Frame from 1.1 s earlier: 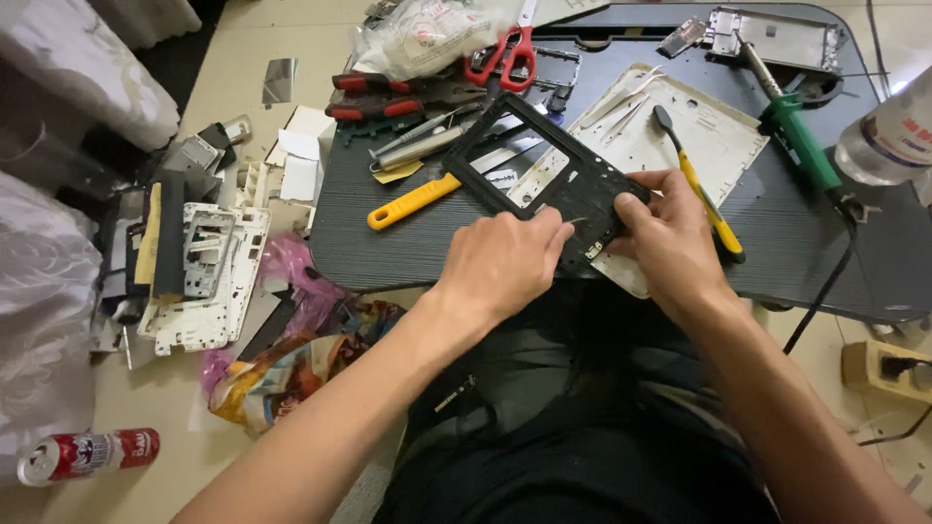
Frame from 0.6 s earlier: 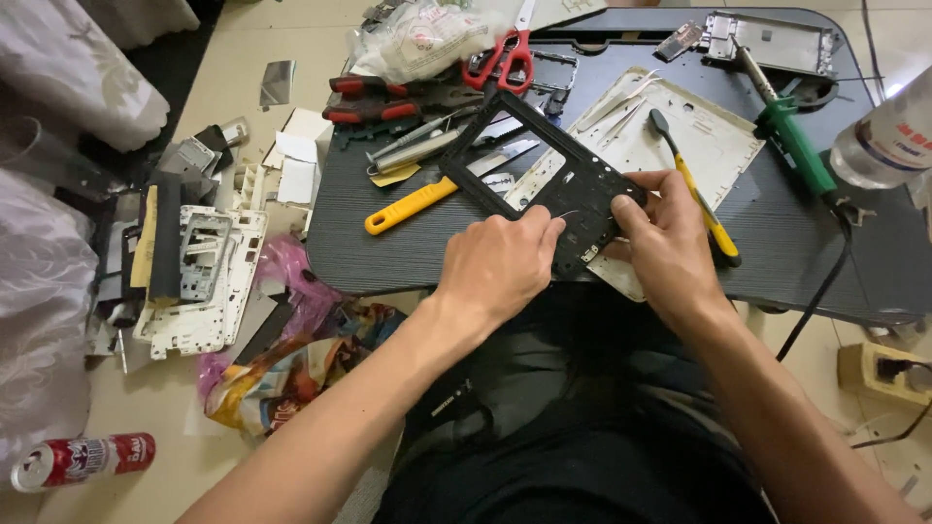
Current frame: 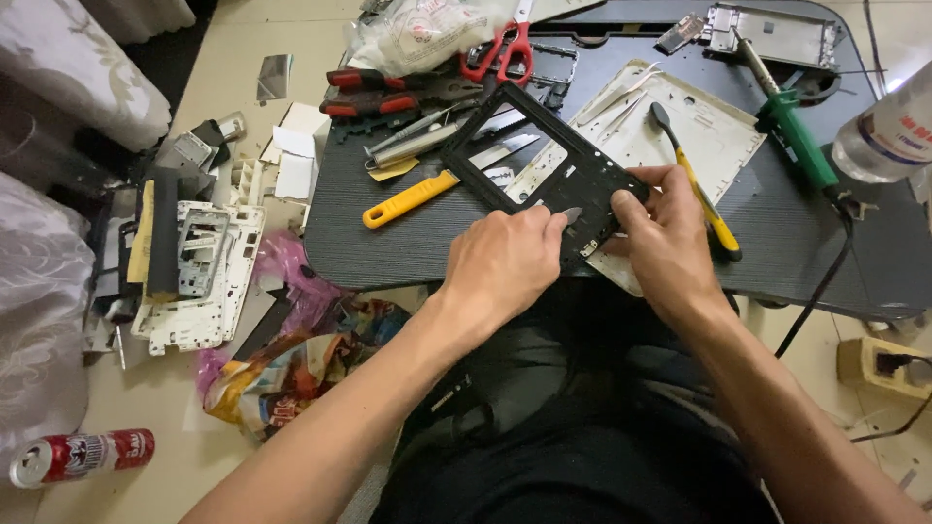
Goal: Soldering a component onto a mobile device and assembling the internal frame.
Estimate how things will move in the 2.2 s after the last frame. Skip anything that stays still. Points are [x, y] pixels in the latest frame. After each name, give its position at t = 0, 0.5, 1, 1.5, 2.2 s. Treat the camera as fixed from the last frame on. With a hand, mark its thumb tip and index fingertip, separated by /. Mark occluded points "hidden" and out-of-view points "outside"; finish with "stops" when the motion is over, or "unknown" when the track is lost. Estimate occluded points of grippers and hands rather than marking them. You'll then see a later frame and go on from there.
black plastic device frame: [548, 175] [547, 176] [548, 175] [562, 221] [536, 224]
small metal pry blade: [568, 217] [568, 216] [573, 216] [570, 189] hidden
left hand: [557, 217]/[540, 246] [562, 224]/[541, 247] [561, 218]/[555, 251] [555, 194]/[548, 216] [555, 202]/[534, 218]
right hand: [627, 197]/[634, 170] [628, 197]/[632, 173] [631, 192]/[635, 169] [629, 160]/[613, 154] [560, 259]/[609, 188]

